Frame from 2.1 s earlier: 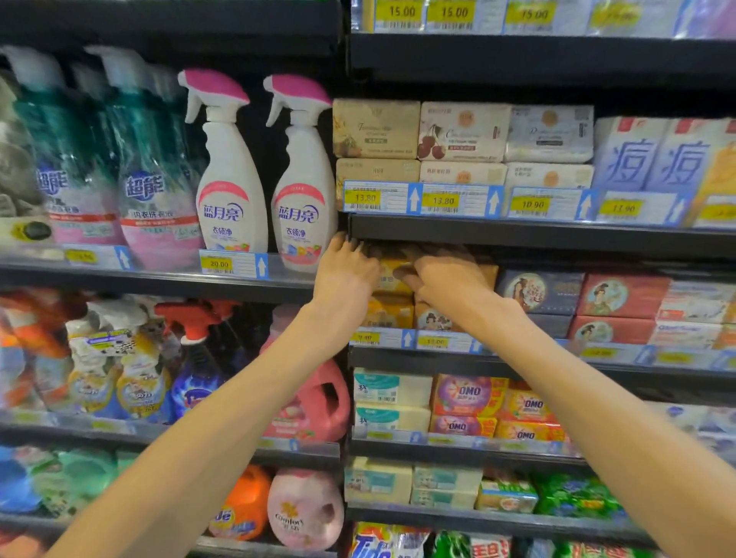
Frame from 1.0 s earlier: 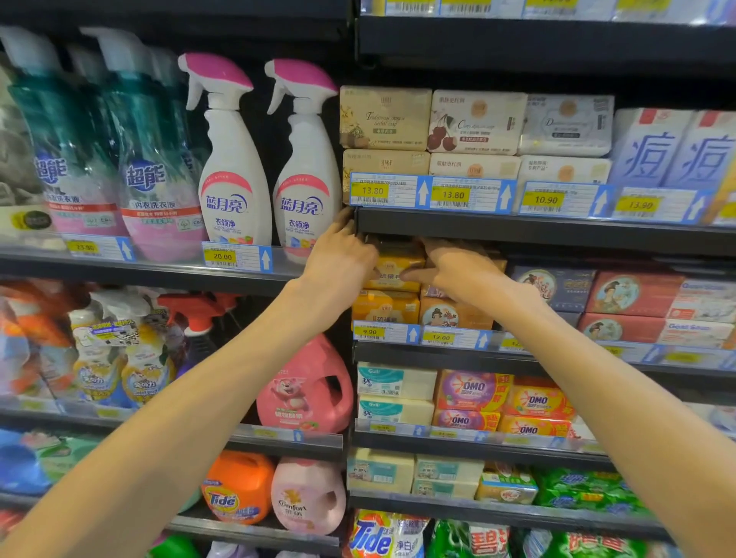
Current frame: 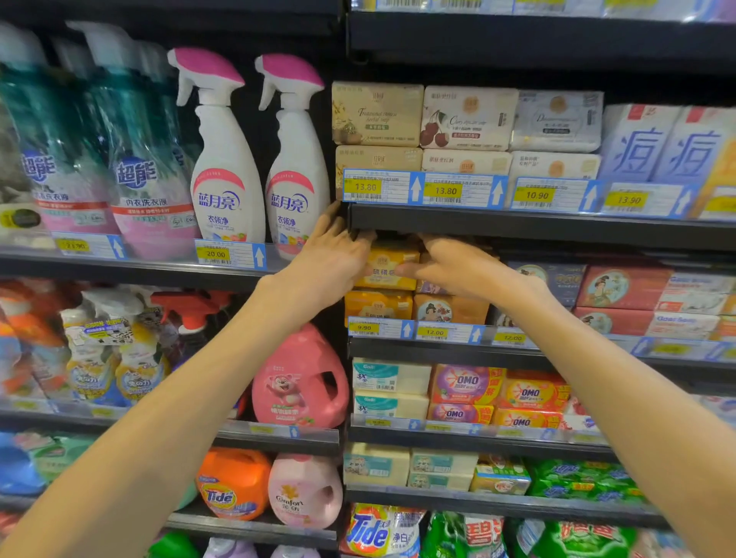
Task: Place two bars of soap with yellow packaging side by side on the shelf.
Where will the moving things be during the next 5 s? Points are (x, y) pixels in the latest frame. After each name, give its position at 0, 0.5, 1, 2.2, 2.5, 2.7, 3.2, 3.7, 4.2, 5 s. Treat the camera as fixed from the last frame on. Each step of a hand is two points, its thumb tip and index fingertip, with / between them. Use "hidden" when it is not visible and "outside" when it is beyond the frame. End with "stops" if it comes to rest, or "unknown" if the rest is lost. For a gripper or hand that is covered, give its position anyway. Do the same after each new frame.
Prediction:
left hand: (355, 266)/(360, 237) (365, 274)/(368, 237) (383, 336)/(385, 306) (376, 324)/(385, 293) (352, 267)/(366, 234) (351, 272)/(363, 244) (351, 264)/(364, 242) (354, 268)/(371, 237) (445, 361)/(453, 320) (438, 307)/(449, 277)
right hand: (397, 268)/(404, 242) (394, 276)/(397, 237) (395, 330)/(394, 302) (403, 309)/(398, 285) (404, 274)/(406, 239) (403, 262)/(401, 241) (404, 266)/(402, 249) (410, 276)/(409, 246) (463, 359)/(459, 321) (488, 308)/(482, 280)

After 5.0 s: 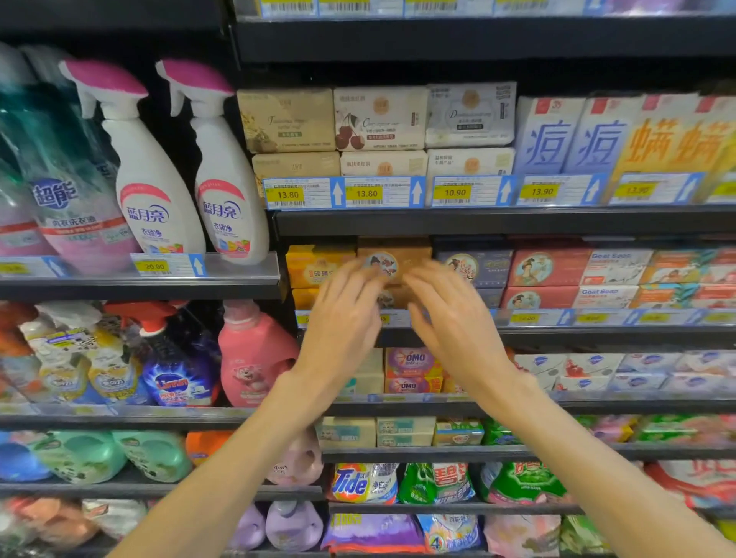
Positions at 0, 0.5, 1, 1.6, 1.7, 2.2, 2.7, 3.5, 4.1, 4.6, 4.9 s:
left hand: (372, 303)/(381, 274) (356, 266)/(359, 242) (359, 265)/(359, 242) (439, 348)/(450, 319) (452, 355)/(462, 323) (462, 348)/(465, 301) (462, 344)/(462, 303) (555, 348)/(554, 310) (555, 345)/(550, 307) (633, 342)/(629, 311) (632, 342)/(620, 302)
right hand: (417, 301)/(412, 274) (430, 263)/(432, 245) (431, 261)/(434, 245) (474, 350)/(466, 324) (491, 353)/(486, 324) (486, 349)/(483, 311) (484, 350)/(479, 310) (564, 343)/(564, 312) (566, 345)/(559, 311) (644, 336)/(629, 310) (641, 338)/(629, 303)

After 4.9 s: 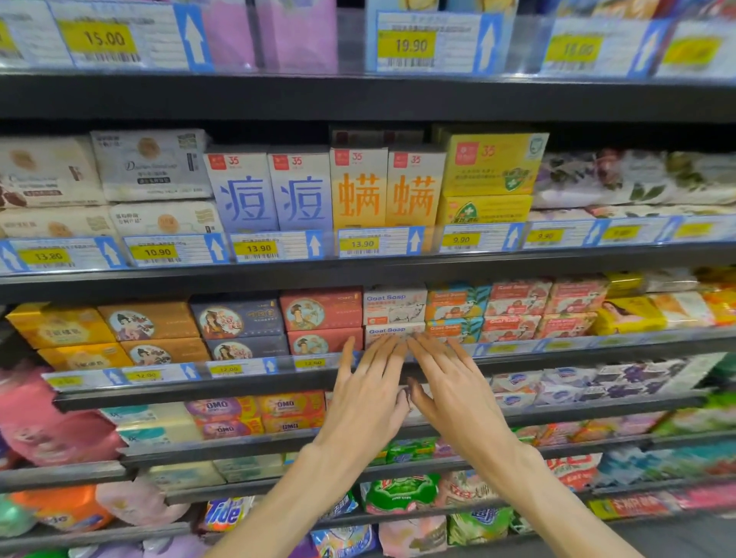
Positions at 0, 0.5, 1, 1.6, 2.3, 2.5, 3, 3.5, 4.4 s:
left hand: (401, 388)/(399, 343) (398, 385)/(396, 348) (419, 369)/(414, 331) (467, 382)/(460, 338) (419, 332)/(423, 295) (388, 311)/(379, 292) (383, 310)/(373, 290) (384, 309)/(375, 289) (247, 324)/(244, 293)
right hand: (414, 380)/(414, 341) (417, 370)/(412, 338) (465, 350)/(453, 322) (481, 364)/(470, 336) (482, 323)/(478, 297) (470, 313)/(472, 289) (466, 299)/(468, 281) (469, 305)/(471, 286) (344, 307)/(323, 279)

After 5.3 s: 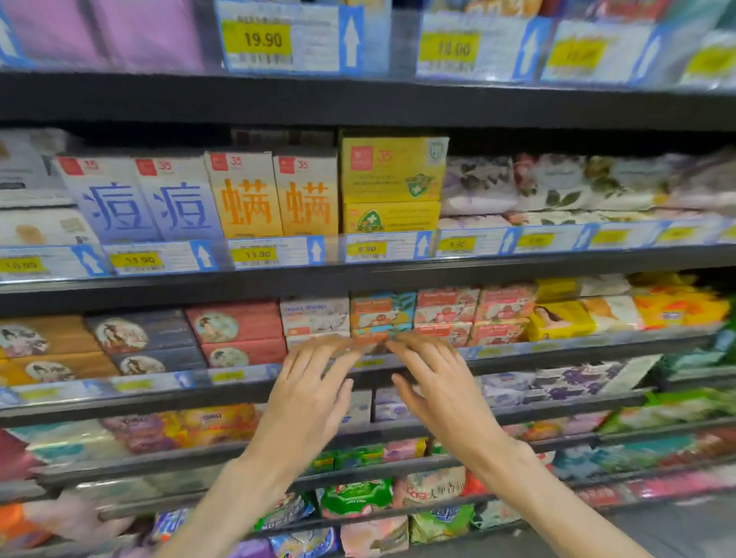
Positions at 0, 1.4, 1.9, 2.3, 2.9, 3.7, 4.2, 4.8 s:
left hand: (348, 380)/(354, 352) (480, 359)/(473, 330) (420, 310)/(416, 304) (418, 311)/(418, 301) (462, 316)/(453, 289) (497, 301)/(476, 297) (494, 300)/(475, 296) (511, 344)/(496, 312)
right hand: (398, 374)/(393, 345) (519, 349)/(509, 324) (488, 317)/(485, 298) (477, 301)/(469, 288) (499, 309)/(510, 288) (530, 313)/(538, 290) (526, 315)/(534, 284) (558, 335)/(557, 294)

